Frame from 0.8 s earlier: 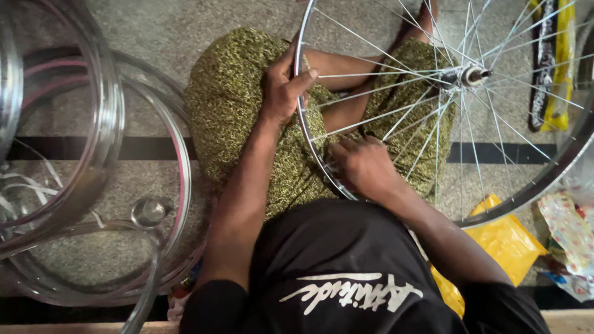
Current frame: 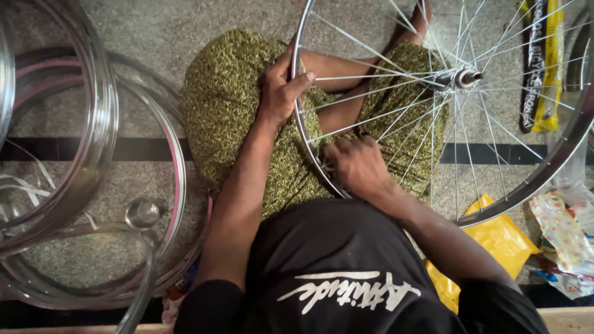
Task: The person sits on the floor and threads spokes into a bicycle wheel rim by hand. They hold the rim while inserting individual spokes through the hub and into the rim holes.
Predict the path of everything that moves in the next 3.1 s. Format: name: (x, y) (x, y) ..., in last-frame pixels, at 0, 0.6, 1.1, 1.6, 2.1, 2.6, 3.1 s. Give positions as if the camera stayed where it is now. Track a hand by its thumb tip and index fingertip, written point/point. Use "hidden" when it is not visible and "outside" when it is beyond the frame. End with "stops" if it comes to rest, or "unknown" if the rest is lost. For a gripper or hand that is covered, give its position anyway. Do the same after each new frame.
small metal spoke wrench: (329, 165) (331, 162) (326, 151) (325, 157) (325, 157) (332, 160) (327, 160)
left hand: (311, 75)/(300, 33) (310, 75)/(296, 32) (313, 84)/(294, 38) (313, 73)/(306, 41) (312, 76)/(309, 52) (314, 79)/(304, 42) (314, 78)/(309, 50)
right hand: (339, 163)/(332, 151) (341, 169)/(332, 155) (330, 142)/(330, 135) (337, 162)/(327, 145) (334, 162)/(328, 146) (338, 166)/(337, 151) (333, 152)/(331, 146)

